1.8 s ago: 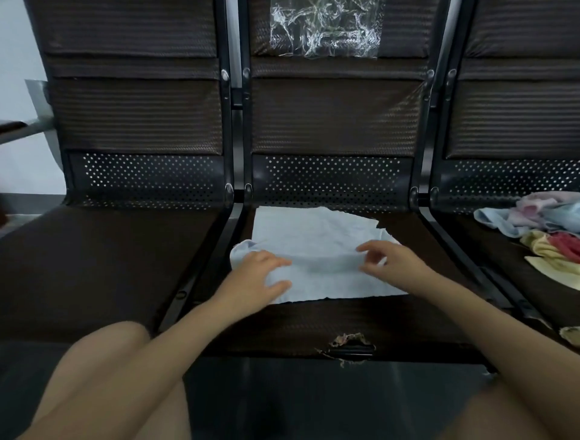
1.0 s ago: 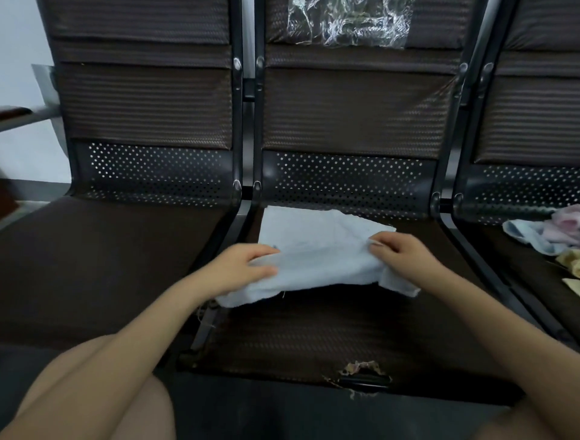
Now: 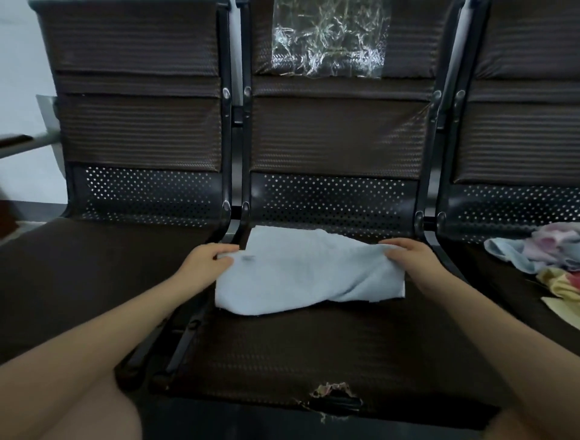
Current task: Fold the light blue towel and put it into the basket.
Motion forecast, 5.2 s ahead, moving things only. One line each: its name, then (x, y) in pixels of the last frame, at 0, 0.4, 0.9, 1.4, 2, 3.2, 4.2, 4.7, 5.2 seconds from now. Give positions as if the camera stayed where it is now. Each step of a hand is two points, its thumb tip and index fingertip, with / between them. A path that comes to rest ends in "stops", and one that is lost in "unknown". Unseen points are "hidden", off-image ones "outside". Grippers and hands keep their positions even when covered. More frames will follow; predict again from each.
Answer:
light blue towel: (308, 272) (305, 271) (294, 339) (298, 331) (301, 332) (297, 327) (311, 319) (310, 323) (307, 306)
left hand: (230, 258)/(239, 247) (270, 275)/(271, 260) (246, 342)/(245, 349) (236, 280)/(245, 266) (245, 278)/(251, 266) (244, 271)/(250, 258) (252, 252)/(257, 241) (240, 270)/(242, 259) (203, 248)/(204, 235)
right hand: (385, 252)/(376, 246) (352, 275)/(355, 255) (366, 326)/(355, 308) (381, 291)/(375, 297) (373, 291)/(374, 294) (375, 285)/(368, 285) (367, 294)/(364, 287) (368, 287)/(367, 284) (382, 247)/(377, 246)

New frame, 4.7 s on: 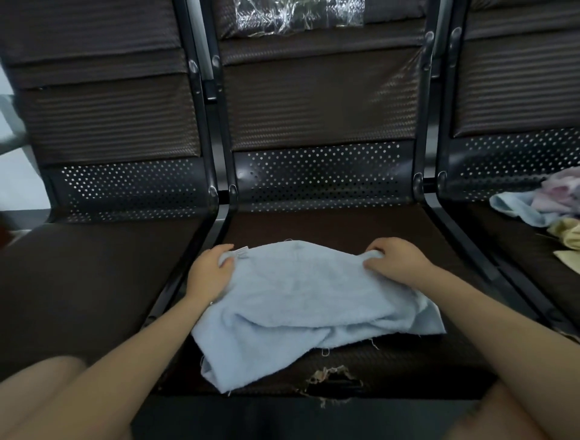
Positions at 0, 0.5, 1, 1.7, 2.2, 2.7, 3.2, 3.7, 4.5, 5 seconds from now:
light blue towel: (308, 304) (297, 290) (280, 217) (294, 271) (300, 271) (303, 287) (296, 282) (294, 282) (294, 307) (306, 313)
left hand: (229, 258)/(232, 245) (179, 242)/(180, 226) (45, 126)/(36, 87) (104, 144)/(112, 116) (211, 187)/(215, 174) (227, 247)/(226, 233) (221, 297)/(213, 267) (214, 316)/(211, 282) (204, 337)/(202, 297) (230, 282)/(231, 257)
right hand: (365, 260)/(364, 258) (373, 218)/(368, 217) (458, 17)/outside (429, 106)/(417, 85) (368, 179)/(363, 175) (354, 223)/(359, 212) (368, 286)/(362, 263) (369, 290)/(365, 263) (371, 288)/(375, 268) (344, 233)/(338, 224)

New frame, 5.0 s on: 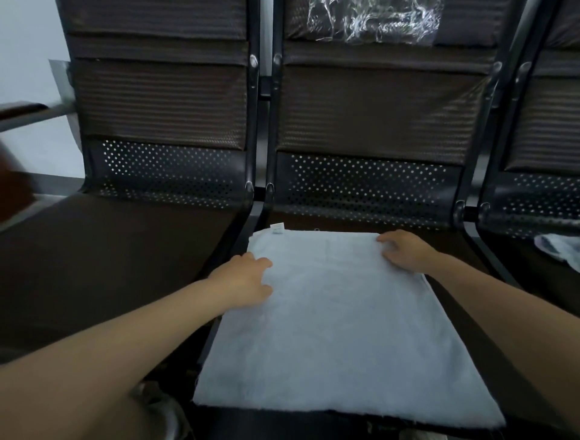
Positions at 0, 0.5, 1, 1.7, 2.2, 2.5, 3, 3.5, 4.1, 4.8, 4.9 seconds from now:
light blue towel: (340, 327) (337, 317) (339, 321) (341, 319) (340, 308) (338, 301) (340, 300) (342, 300) (354, 314) (344, 279) (342, 274)
left hand: (272, 283)/(272, 258) (256, 285)/(255, 257) (255, 283)/(253, 260) (332, 420)/(344, 400) (363, 401)/(361, 372) (348, 366)/(354, 356) (266, 328)/(277, 317) (245, 320)/(263, 308) (249, 304)/(264, 303) (254, 225)/(262, 220) (258, 221)/(266, 217)
right hand: (385, 250)/(378, 240) (382, 225)/(385, 227) (401, 237)/(404, 221) (395, 414)/(374, 383) (391, 372)/(381, 365) (388, 344)/(387, 346) (395, 330)/(391, 324) (425, 333)/(417, 316) (459, 330)/(440, 328) (439, 241)/(430, 234) (434, 235)/(426, 228)

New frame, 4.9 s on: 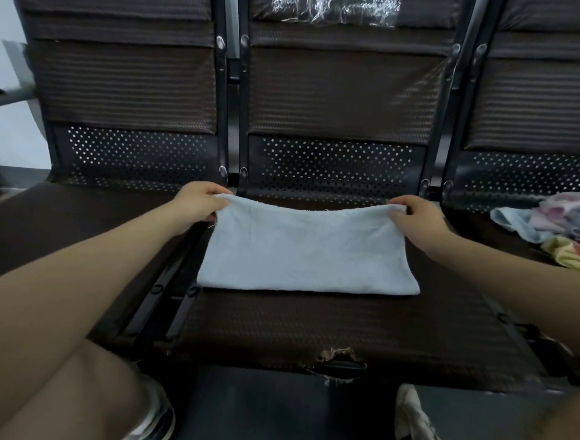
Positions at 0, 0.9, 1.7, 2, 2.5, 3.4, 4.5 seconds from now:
light blue towel: (308, 249) (309, 267) (294, 304) (296, 296) (295, 296) (290, 289) (325, 301)
left hand: (225, 201)/(234, 197) (229, 265)/(231, 243) (277, 276)/(281, 258) (307, 276)/(301, 248) (291, 280)/(285, 253) (276, 267)/(265, 243) (268, 253)/(243, 243)
right hand: (392, 208)/(386, 202) (387, 263)/(386, 243) (305, 288)/(296, 286) (339, 276)/(338, 258) (326, 276)/(326, 250) (312, 255)/(306, 237) (328, 279)/(314, 238)

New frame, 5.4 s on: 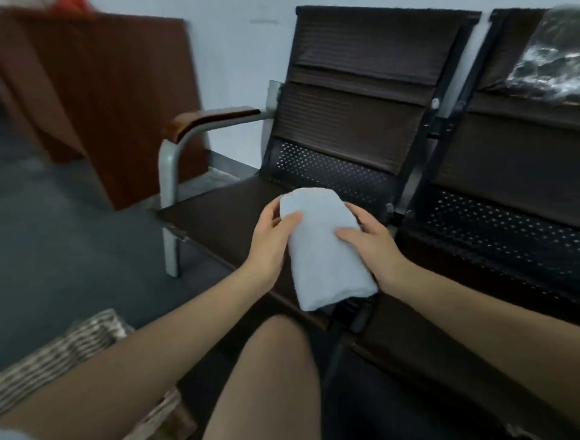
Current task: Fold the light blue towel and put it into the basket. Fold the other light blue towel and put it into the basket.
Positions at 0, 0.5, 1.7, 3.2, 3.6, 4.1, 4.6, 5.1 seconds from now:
light blue towel: (324, 249) (16, 360) outside hidden hidden hidden hidden hidden
light blue towel: hidden hidden hidden outside outside outside (575, 315) (518, 334)
left hand: (302, 215)/(292, 197) (51, 327)/(47, 316) (128, 319)/(137, 305) outside outside outside outside (482, 297)/(488, 299)
right hand: (337, 230)/(339, 205) (77, 318)/(79, 298) (187, 305)/(186, 293) outside outside outside outside (505, 305)/(495, 324)

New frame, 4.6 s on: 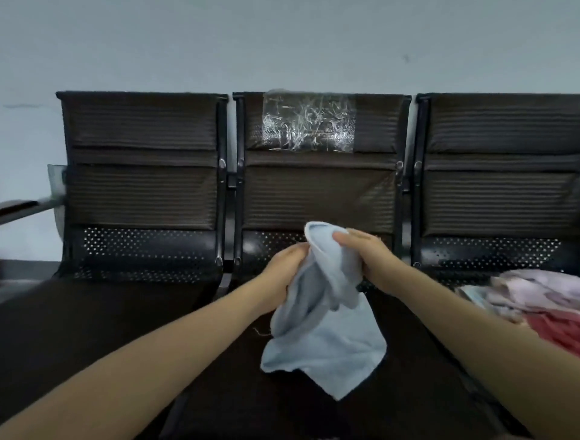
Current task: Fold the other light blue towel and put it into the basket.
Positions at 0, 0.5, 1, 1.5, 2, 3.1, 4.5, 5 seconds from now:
light blue towel: (324, 313) (307, 345) (299, 366) (293, 371) (292, 334) (291, 350) (285, 339) (278, 342)
left hand: (311, 248)/(321, 252) (275, 326)/(282, 324) (266, 391)/(264, 393) (257, 346)/(253, 327) (250, 275)/(256, 263) (271, 321)/(276, 316) (247, 283)/(253, 274) (230, 282)/(237, 277)
right hand: (331, 238)/(327, 242) (290, 325)/(296, 343) (295, 344)/(307, 347) (302, 353)/(302, 352) (316, 280)/(311, 275) (325, 303)/(314, 301) (323, 295)/(317, 295) (306, 286)/(297, 283)

